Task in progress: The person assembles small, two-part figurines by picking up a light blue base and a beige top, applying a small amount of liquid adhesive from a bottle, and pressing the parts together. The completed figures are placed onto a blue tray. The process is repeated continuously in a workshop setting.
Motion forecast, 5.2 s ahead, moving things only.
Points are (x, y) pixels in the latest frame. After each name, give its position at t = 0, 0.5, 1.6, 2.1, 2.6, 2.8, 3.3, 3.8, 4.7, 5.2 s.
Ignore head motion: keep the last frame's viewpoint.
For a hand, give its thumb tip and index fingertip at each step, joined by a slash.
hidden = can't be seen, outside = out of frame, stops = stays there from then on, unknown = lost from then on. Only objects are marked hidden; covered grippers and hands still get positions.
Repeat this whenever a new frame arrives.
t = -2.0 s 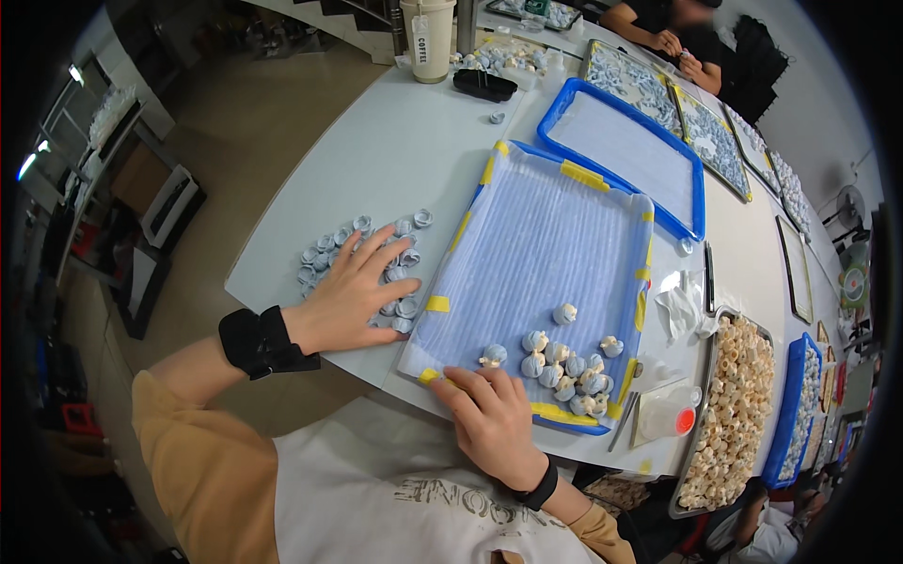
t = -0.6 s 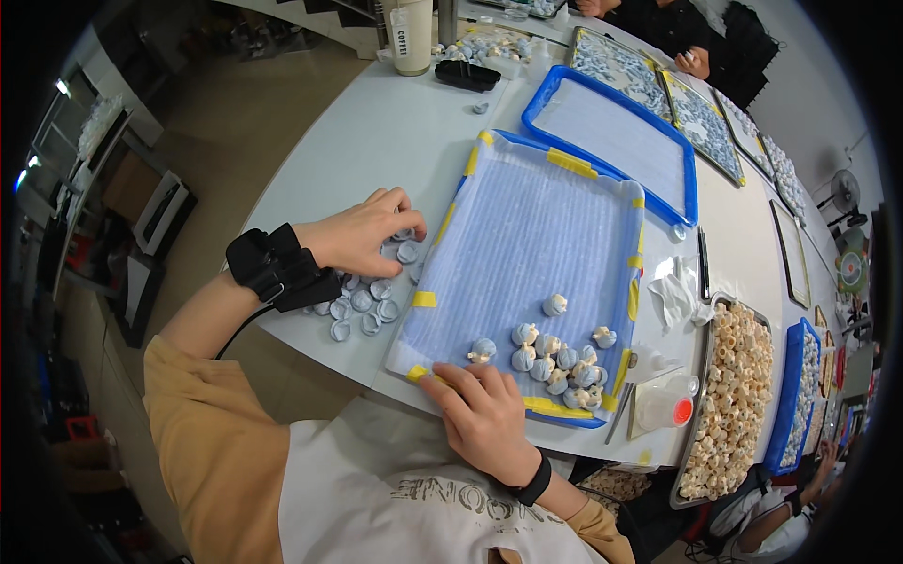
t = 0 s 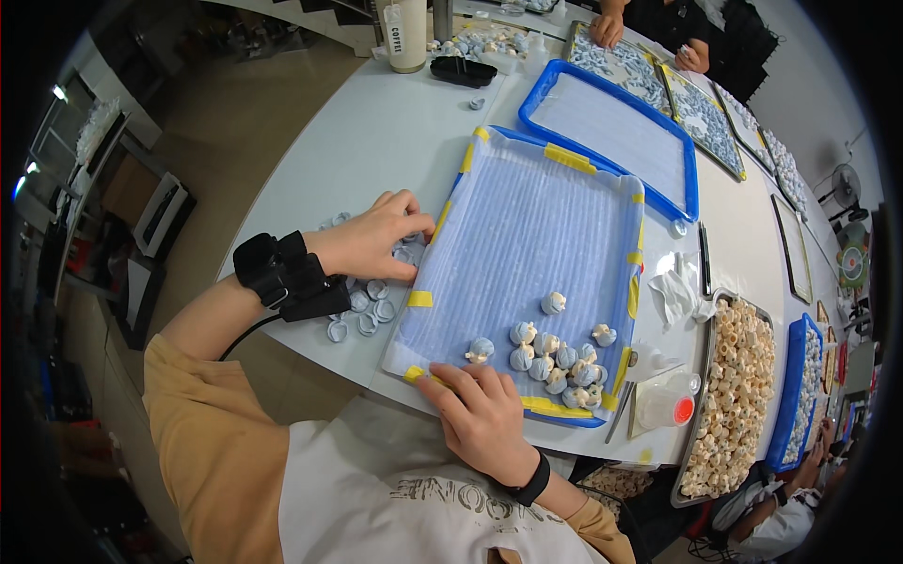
beige figurine head: hidden hidden hidden hidden hidden (745, 462) (566, 466) (624, 445) (686, 413) (694, 432)
handful of light blue hair caps: (409, 250) (412, 244) (378, 238) (446, 423) (487, 378) (470, 358) (548, 455) (540, 426) (548, 432) (559, 431)
left hand: (414, 276)/(427, 241) (414, 264)/(426, 242) (372, 243)/(392, 227) (458, 370)/(487, 380) (470, 348)/(516, 371) (461, 328)/(502, 323) (550, 453)/(557, 465) (546, 432)/(543, 444) (541, 442)/(553, 431) (554, 437)/(565, 427)
right hand: (454, 406)/(426, 376) (453, 407)/(426, 376) (440, 431)/(440, 400) (496, 443)/(528, 383) (736, 457)/(744, 454) (740, 459)/(743, 461) (575, 471)/(592, 459) (558, 470)/(579, 429) (684, 424)/(697, 410) (676, 439)/(699, 429)

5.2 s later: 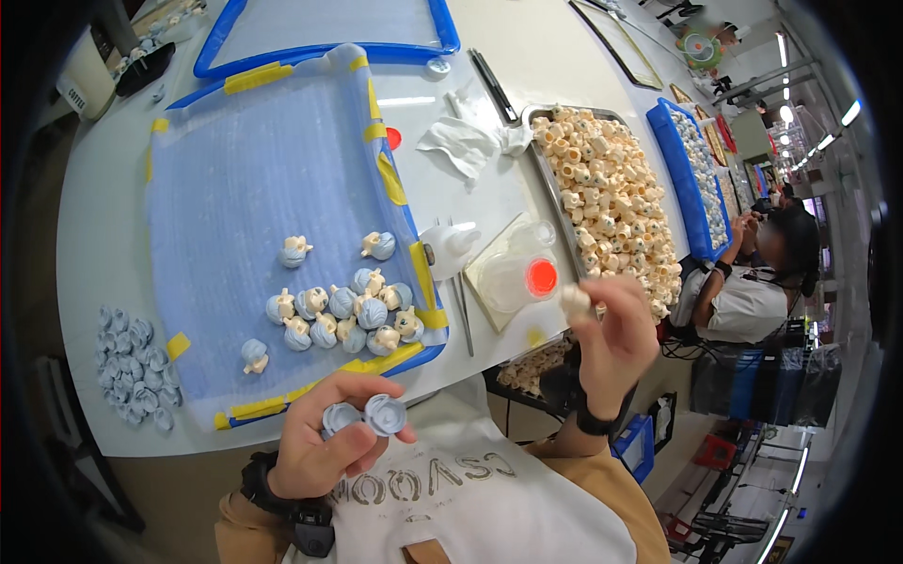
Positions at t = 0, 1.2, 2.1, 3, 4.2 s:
beige figurine head: (576, 302) (413, 417) (198, 243) (254, 142) (254, 142)
beige figurine head: hidden hidden hidden (389, 438) (555, 278)
handful of light blue hair caps: (365, 417) (340, 421) (324, 454) (366, 432) (346, 415)
left hand: (368, 426)/(392, 388) (376, 424)/(390, 378) (292, 395)/(335, 437) (380, 436)/(404, 422) (323, 396)/(363, 367)
right hand: (555, 318)/(579, 295) (401, 443)/(396, 392) (676, 260)/(685, 244) (397, 442)/(375, 402) (560, 292)/(562, 268)

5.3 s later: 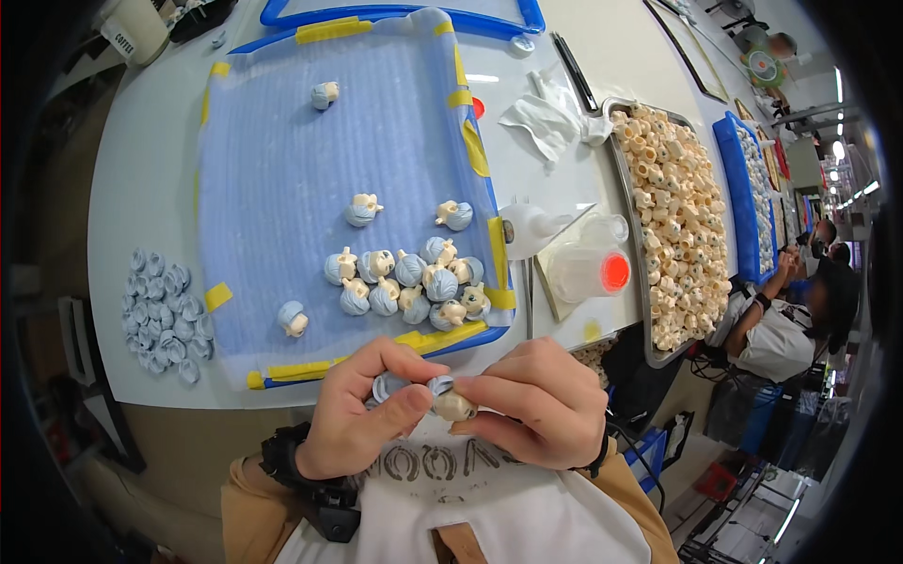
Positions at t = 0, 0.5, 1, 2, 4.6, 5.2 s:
beige figurine head: (453, 405) (440, 391) (414, 363) (350, 328) stops
beige figurine head: hidden hidden hidden (692, 259) (610, 346) (458, 411)
handful of light blue hair caps: (402, 388) (389, 384) (398, 398) (417, 426) (450, 398) (435, 410)
left hand: (423, 391)/(434, 374) (414, 386)/(423, 356) (361, 370)/(380, 327) (415, 445)/(443, 407) (443, 414)/(460, 368) (434, 391)/(460, 395)
right hand: (460, 423)/(469, 385) (449, 415)/(457, 371) (395, 385)/(421, 348) (695, 255)/(707, 255) (587, 358)/(628, 326) (459, 432)/(467, 403)

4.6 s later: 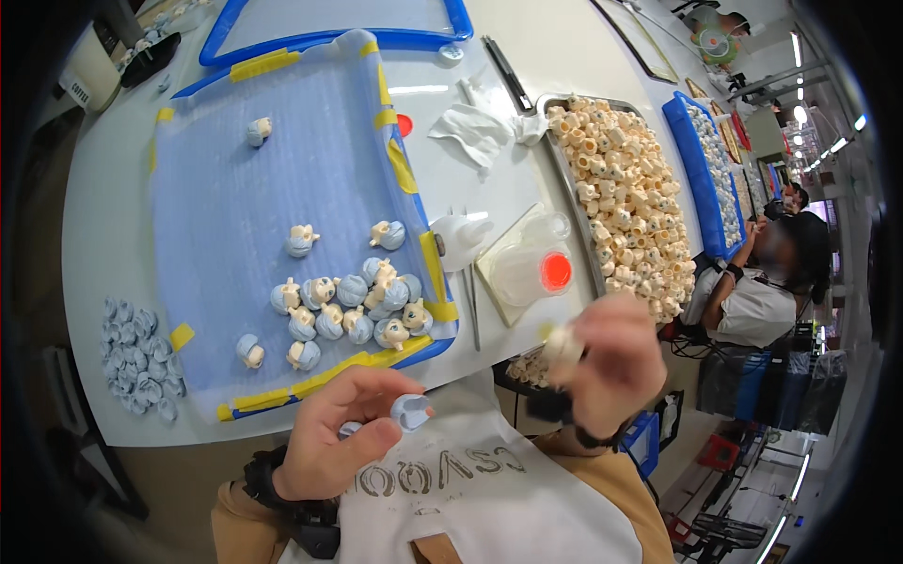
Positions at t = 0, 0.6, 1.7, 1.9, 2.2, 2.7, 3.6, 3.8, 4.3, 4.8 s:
beige figurine head: (562, 345) (414, 426) (332, 357) stops
beige figurine head: hidden hidden hidden hidden hidden (651, 258) hidden hidden (485, 527) (393, 521)
handful of light blue hair caps: (401, 415) (388, 428) (233, 424) (281, 430) (241, 392) (331, 437) hidden hidden hidden hidden
left hand: (394, 431)/(408, 385) (381, 410)/(412, 411) (221, 421)/(203, 364) (243, 418)/(273, 404) (186, 384)/(226, 376) (315, 453)/(356, 432) (358, 470)/(396, 448) (376, 526)/(393, 464) (308, 511)/(346, 428) (397, 534)/(399, 478)
right hand: (533, 362)/(569, 326) (415, 447)/(412, 419) (394, 478)/(391, 464) outside (735, 381)/(724, 374) (645, 258)/(659, 251) (566, 540)/(547, 515) outside outside/(479, 545) (422, 535)/(401, 514)

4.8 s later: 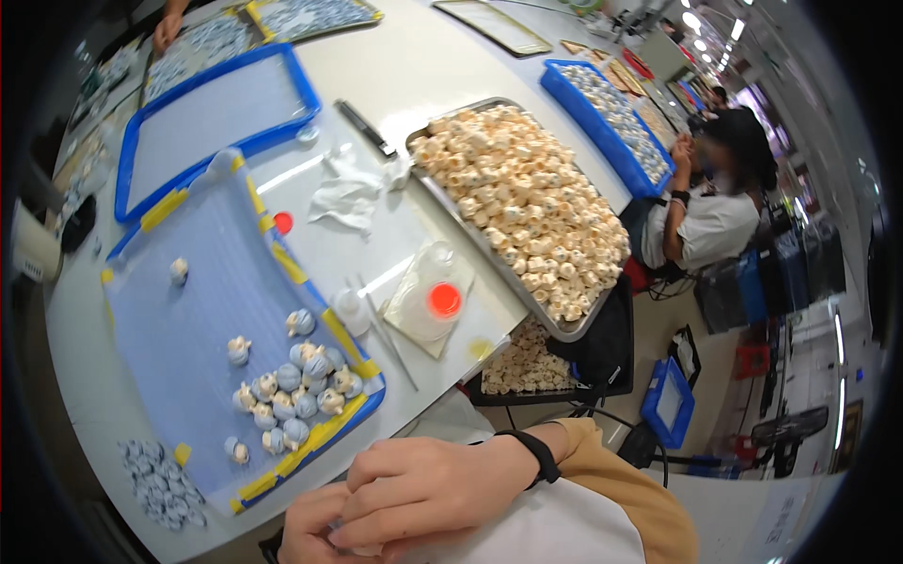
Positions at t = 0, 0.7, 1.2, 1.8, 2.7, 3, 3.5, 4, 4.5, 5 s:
beige figurine head: (364, 547) (516, 331) (478, 297) (476, 360) (374, 470) (348, 480) (284, 310) (278, 281) stops
handful of light blue hair caps: hidden (334, 470) (333, 469) (351, 462) (353, 482) (333, 489) hidden hidden hidden hidden
handful of light blue hair caps: hidden hidden hidden hidden (166, 509) (166, 509) (166, 509) (174, 514) (177, 506) (181, 553)
left hand: (390, 561)/(381, 515) (351, 492)/(340, 428) (335, 486)/(331, 436) (347, 487)/(335, 435) (344, 487)/(316, 431) (327, 502)/(297, 451) (216, 508)/(138, 495) (189, 494)/(159, 498) (183, 499)/(168, 503) (148, 538)/(154, 528)
right hand: (399, 556)/(364, 540) (492, 346)/(494, 322) (467, 310)/(459, 288) (447, 388)/(452, 345) (366, 486)/(339, 454) (347, 494)/(318, 459) (334, 458)/(279, 406) (345, 457)/(295, 415) (361, 475)/(322, 443) (593, 243)/(602, 229)

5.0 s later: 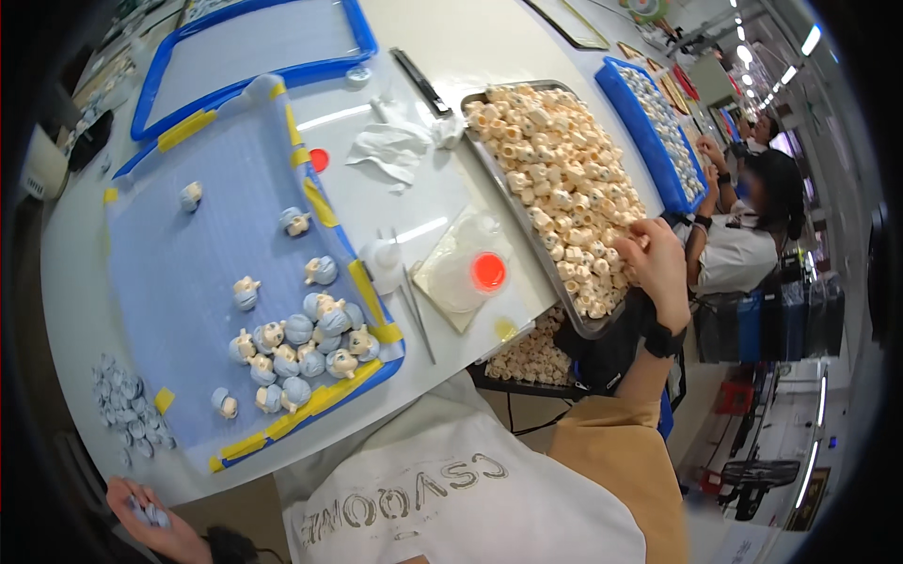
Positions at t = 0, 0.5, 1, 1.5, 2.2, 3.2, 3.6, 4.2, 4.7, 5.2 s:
beige figurine head: (625, 240) (650, 216) (380, 442) (508, 270) (504, 269) (401, 438) (408, 446) (368, 437) (357, 437) (280, 358)
handful of light blue hair caps: (148, 512) (273, 492) (326, 469) (322, 456) (321, 453) (340, 431) (332, 435) (311, 442) (306, 465) (265, 464)
left hand: (115, 493)/(122, 481) (249, 451)/(304, 463) (319, 427)/(372, 418) (323, 446)/(356, 421) (322, 446)/(366, 418) (348, 431)/(365, 398) (346, 440)/(362, 393) (353, 459)/(349, 408) (303, 443)/(332, 428) (246, 462)/(274, 413)
right hand: (625, 241)/(635, 229) (653, 213)/(657, 210) (401, 457)/(370, 449) (523, 280)/(521, 251) (525, 274)/(514, 249) (415, 469)/(406, 412) (412, 467)/(408, 421) (380, 453)/(363, 416) (358, 455)/(347, 409) (493, 297)/(510, 220)

